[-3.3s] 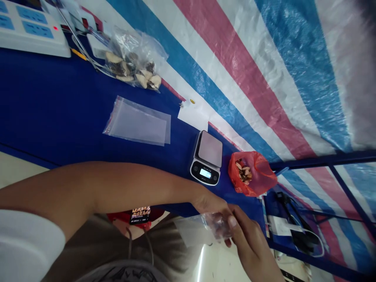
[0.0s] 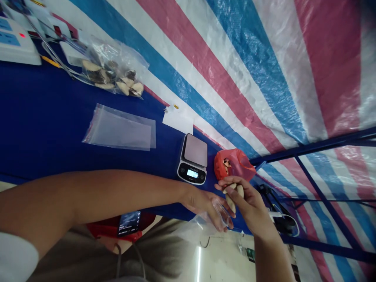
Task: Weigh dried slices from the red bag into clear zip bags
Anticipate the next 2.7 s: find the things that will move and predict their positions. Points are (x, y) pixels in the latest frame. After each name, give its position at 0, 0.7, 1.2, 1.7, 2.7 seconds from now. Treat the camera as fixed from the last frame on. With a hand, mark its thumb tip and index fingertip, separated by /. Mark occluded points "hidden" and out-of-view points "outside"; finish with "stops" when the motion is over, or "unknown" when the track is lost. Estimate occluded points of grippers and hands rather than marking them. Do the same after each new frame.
clear zip bag: (201, 226) (200, 226) (202, 222) (201, 217) (205, 213)
handful of dried slices: (234, 197) (192, 226) (190, 224) (190, 222) (194, 219)
left hand: (219, 236)/(232, 223) (221, 229)/(228, 224) (220, 229)/(229, 219) (221, 225)/(227, 216) (225, 216)/(229, 204)
right hand: (228, 187)/(225, 182) (227, 200)/(227, 187) (229, 167)/(227, 163) (221, 163)/(219, 163) (227, 196)/(232, 204)

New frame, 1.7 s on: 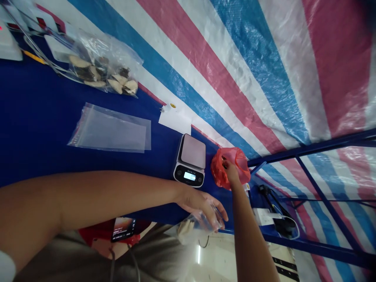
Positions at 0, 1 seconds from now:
left hand: (219, 234)/(226, 223) (223, 225)/(227, 209)
right hand: (220, 165)/(218, 164) (226, 202)/(231, 210)

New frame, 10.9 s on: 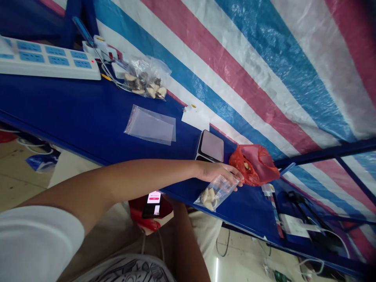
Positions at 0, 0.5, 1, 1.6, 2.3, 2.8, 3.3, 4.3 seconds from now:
clear zip bag: (215, 193) (215, 192) (236, 144) (223, 150) stops
handful of dried slices: (209, 198) (208, 198) (228, 149) (220, 144) stops
left hand: (238, 184)/(242, 180) (238, 184)/(242, 179) (262, 147)/(271, 138) (206, 112)/(204, 112) (206, 125)/(197, 127) (207, 130)/(196, 131) (205, 130)/(195, 131) (203, 130)/(195, 131)

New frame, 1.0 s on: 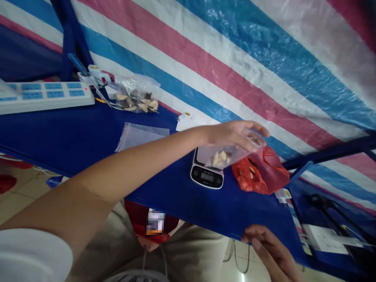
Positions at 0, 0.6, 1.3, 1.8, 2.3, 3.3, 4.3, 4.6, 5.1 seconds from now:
clear zip bag: (226, 154) (219, 159) stops
left hand: (254, 155)/(266, 142) (197, 120)/(194, 120) (199, 133)/(190, 136) (200, 138)/(188, 140) stops
right hand: (251, 237)/(243, 232) (236, 191)/(231, 194) (239, 148)/(234, 147) (255, 170)/(252, 167) (242, 160)/(242, 159) (248, 157)/(251, 160) unknown

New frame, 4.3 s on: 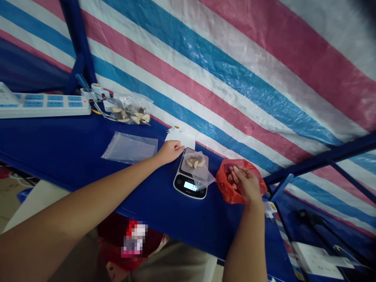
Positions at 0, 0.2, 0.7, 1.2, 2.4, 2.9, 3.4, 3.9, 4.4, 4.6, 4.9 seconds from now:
oblong dried slice: (235, 170) (234, 169) (238, 171) (214, 188) (205, 168) stops

